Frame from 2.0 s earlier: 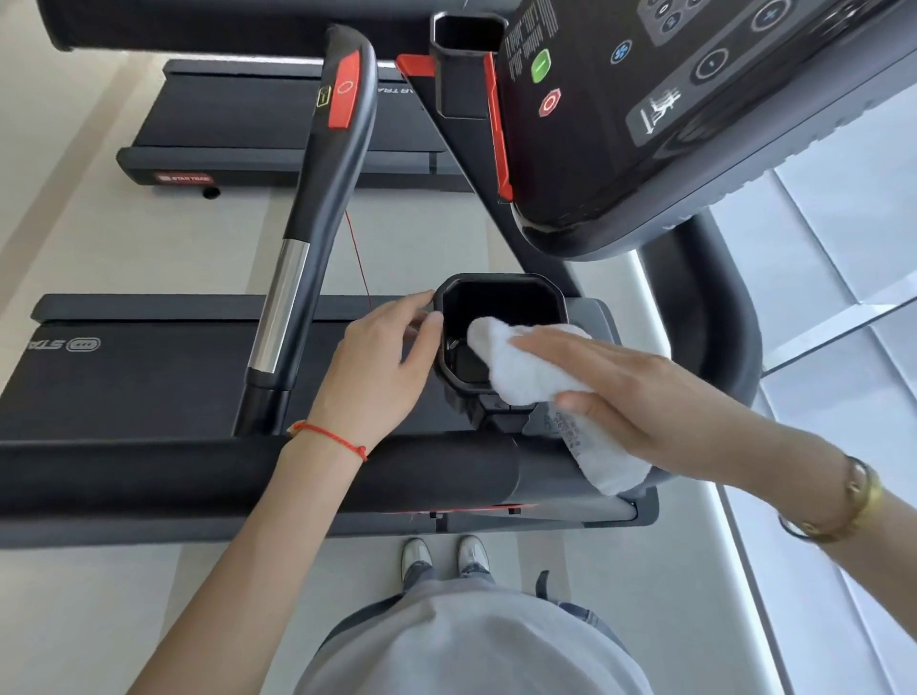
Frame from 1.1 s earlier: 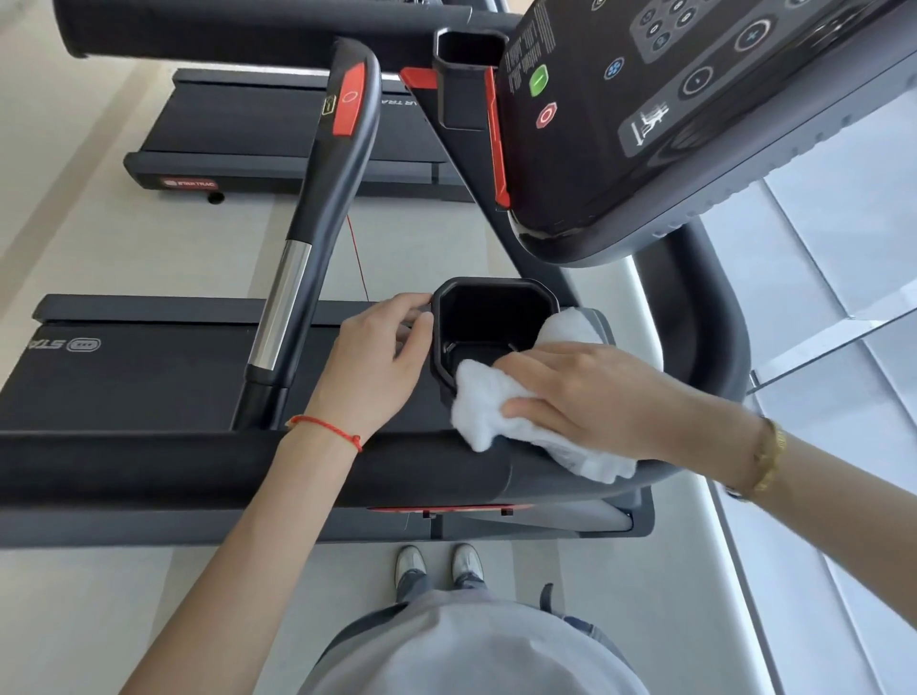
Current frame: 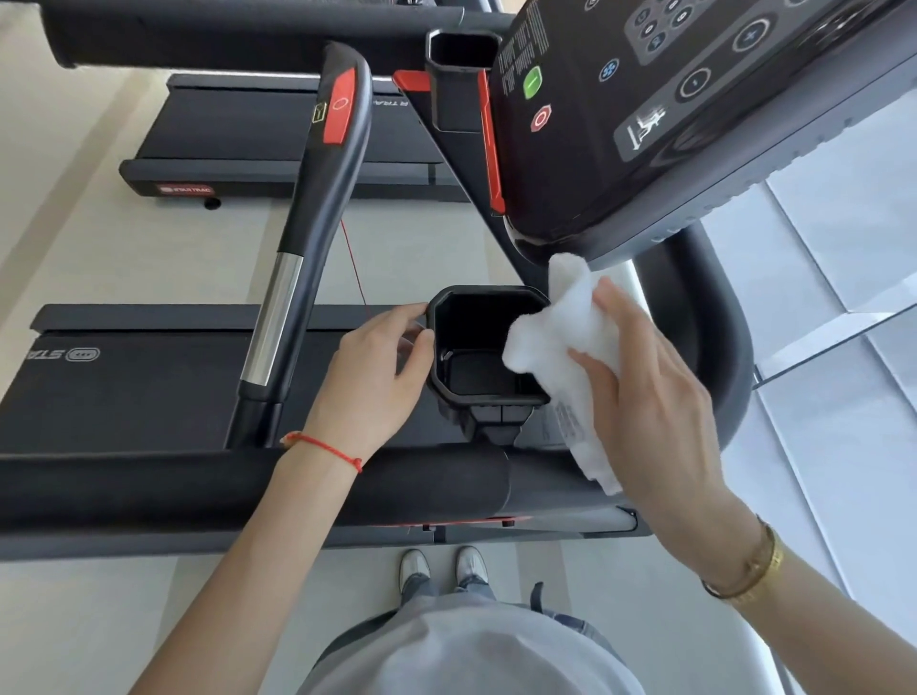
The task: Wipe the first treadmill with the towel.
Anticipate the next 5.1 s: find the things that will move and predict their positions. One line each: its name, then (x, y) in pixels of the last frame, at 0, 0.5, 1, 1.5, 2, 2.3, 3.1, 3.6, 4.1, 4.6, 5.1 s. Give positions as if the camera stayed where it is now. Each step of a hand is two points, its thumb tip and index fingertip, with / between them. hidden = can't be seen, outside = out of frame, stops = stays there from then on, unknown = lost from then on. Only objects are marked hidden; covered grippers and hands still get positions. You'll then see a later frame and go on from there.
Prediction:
white towel: (567, 355) (532, 344) (495, 337) (500, 339) (495, 337) (472, 338) (525, 344) (527, 347) (507, 342) (508, 336) (490, 334)
left hand: (424, 330)/(429, 301) (429, 329)/(435, 303) (441, 334)/(439, 304) (442, 334)/(437, 309) (441, 335)/(440, 316) (442, 334)/(440, 331) (440, 330)/(448, 316) (441, 330)/(446, 321) (439, 332)/(444, 325) (441, 332)/(442, 318) (440, 334)/(442, 328)
right hand: (582, 352)/(599, 295) (530, 325)/(550, 300) (498, 319)/(479, 261) (503, 319)/(491, 274) (498, 314)/(481, 268) (474, 312)/(442, 274) (518, 308)/(541, 298) (520, 320)/(541, 310) (500, 315)/(499, 276) (504, 312)/(495, 279) (482, 305)/(480, 276)

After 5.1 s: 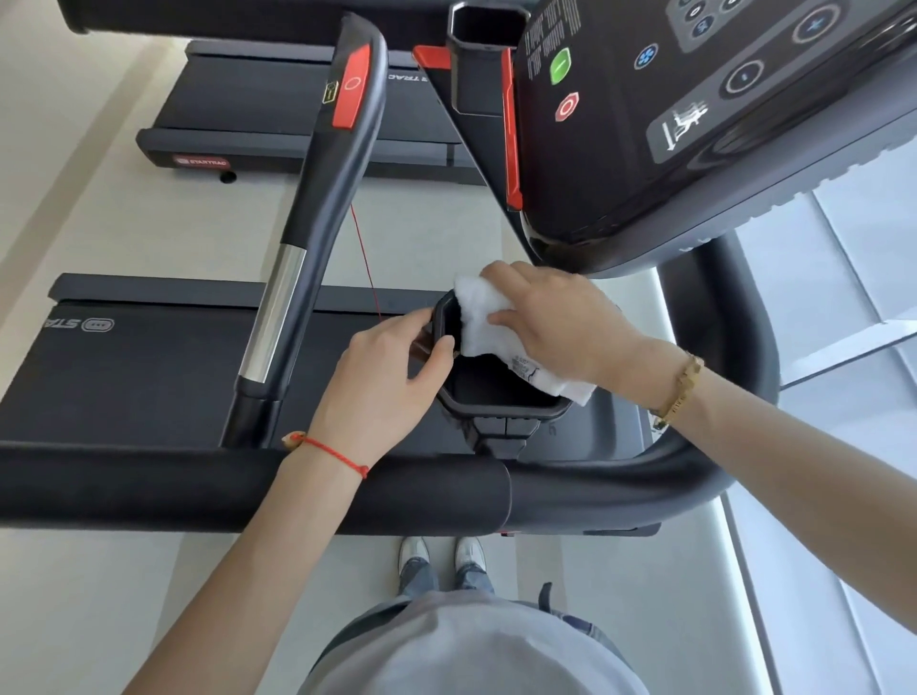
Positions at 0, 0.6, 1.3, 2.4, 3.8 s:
white towel: (499, 337) (535, 356) (489, 336) (549, 384) (526, 422)
left hand: (446, 337)/(449, 329) (448, 333)/(453, 329) (445, 334)/(446, 333) (429, 344)/(434, 294) (422, 354)/(436, 307)
right hand: (492, 307)/(492, 276) (533, 318)/(555, 297) (476, 306)/(484, 278) (564, 366)/(541, 318) (514, 423)/(528, 397)

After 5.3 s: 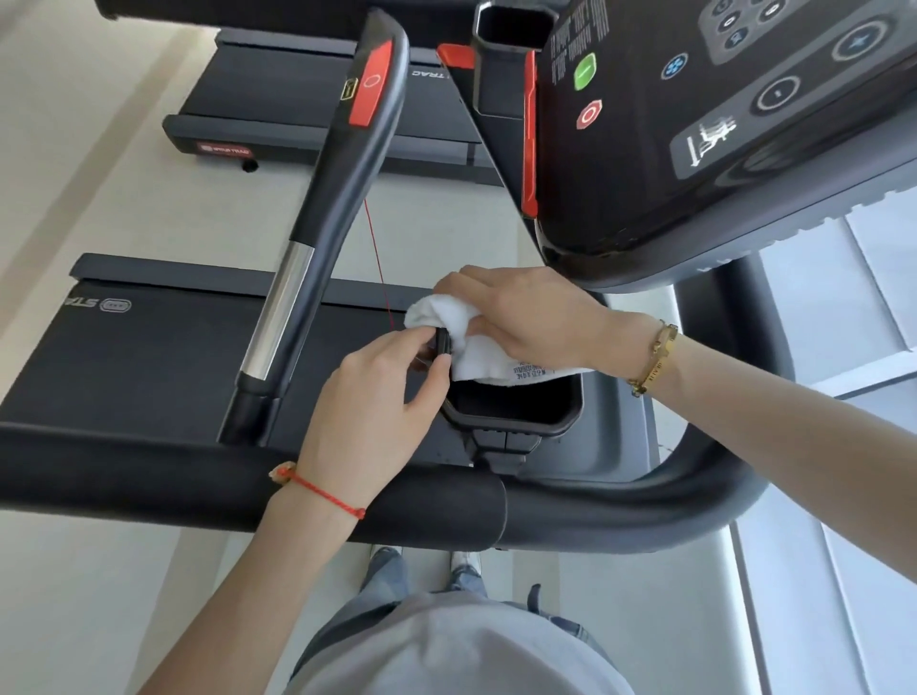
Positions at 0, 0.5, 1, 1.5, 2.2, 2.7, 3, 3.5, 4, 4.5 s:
white towel: (480, 351) (504, 348) (578, 401) (439, 490) (362, 490) (335, 475) (206, 463) outside outside outside
left hand: (442, 360)/(439, 342) (443, 371)/(444, 326) (427, 410)/(444, 352) (359, 436)/(393, 390) (224, 464)/(255, 440) (131, 435)/(158, 424) outside/(42, 411) outside outside outside
right hand: (467, 316)/(443, 289) (519, 329)/(505, 272) (602, 392)/(576, 343) (428, 509)/(417, 445) (315, 540)/(305, 467) (273, 463)/(312, 434) (137, 449)/(187, 418) outside outside outside

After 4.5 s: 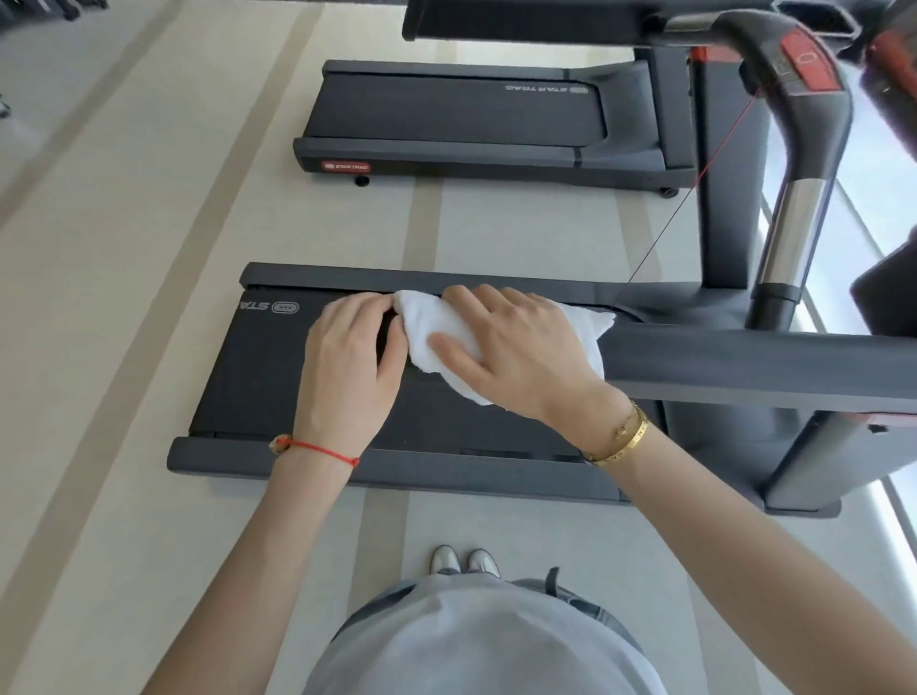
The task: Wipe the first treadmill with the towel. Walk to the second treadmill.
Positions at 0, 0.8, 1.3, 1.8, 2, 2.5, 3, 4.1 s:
white towel: (487, 338) (599, 357) (433, 403) (94, 516) outside outside outside outside
left hand: (387, 323)/(393, 313) (465, 367)/(462, 336) (255, 503)/(246, 469) outside outside outside outside outside
right hand: (441, 330)/(463, 311) (568, 356)/(558, 321) (394, 416)/(379, 382) (52, 527)/(55, 497) outside outside outside outside

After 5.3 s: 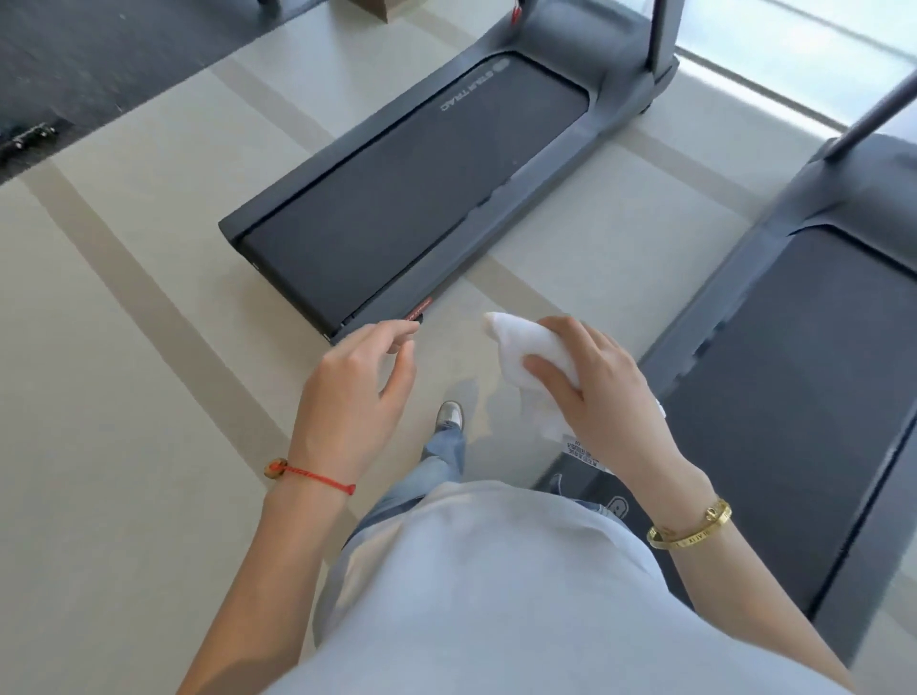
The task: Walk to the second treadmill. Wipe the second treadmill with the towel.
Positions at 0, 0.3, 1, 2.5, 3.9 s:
white towel: (545, 378) (555, 237) (695, 101) outside outside
left hand: (404, 346)/(414, 330) (441, 174)/(456, 169) (641, 20)/(651, 23) outside outside
right hand: (535, 356)/(541, 338) (550, 212)/(560, 205) (701, 78)/(711, 83) outside outside

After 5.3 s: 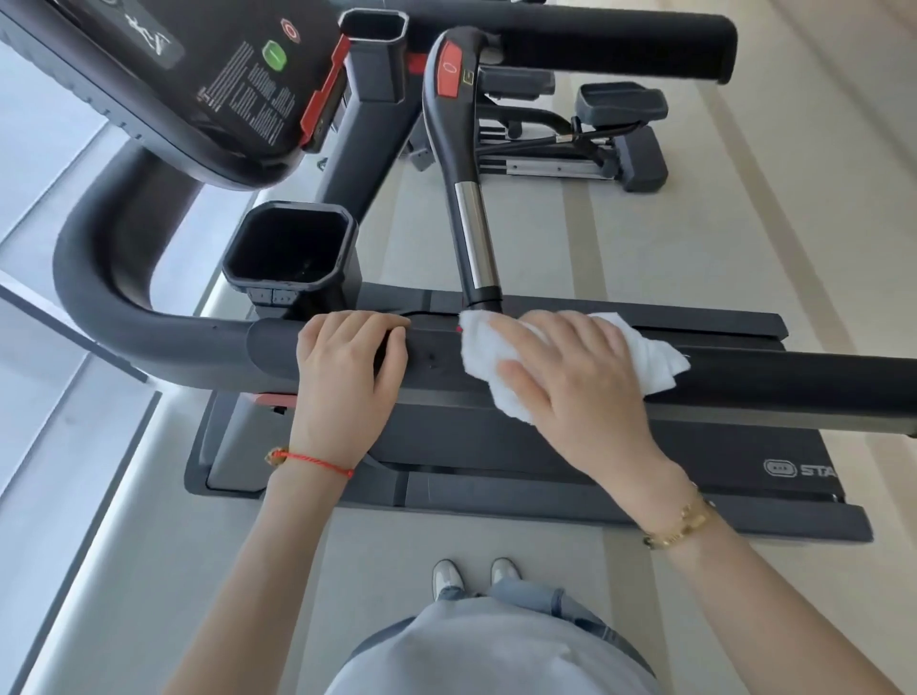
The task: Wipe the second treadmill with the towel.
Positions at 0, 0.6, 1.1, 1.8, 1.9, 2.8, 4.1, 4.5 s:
white towel: (553, 358) (564, 356) (589, 358) (840, 372) (828, 371) outside (759, 368) (659, 362)
left hand: (387, 330)/(402, 329) (386, 329)/(402, 329) (406, 334)/(423, 327) (651, 340)/(650, 343) (657, 342)/(658, 350) (827, 356)/(799, 361) (667, 359)/(664, 361) (567, 349)/(564, 343)
right hand: (512, 348)/(502, 317) (517, 328)/(509, 322) (537, 324)/(536, 334) (805, 339)/(791, 364) (779, 328)/(787, 364) outside/(899, 344) (739, 366)/(700, 331) (620, 365)/(609, 327)

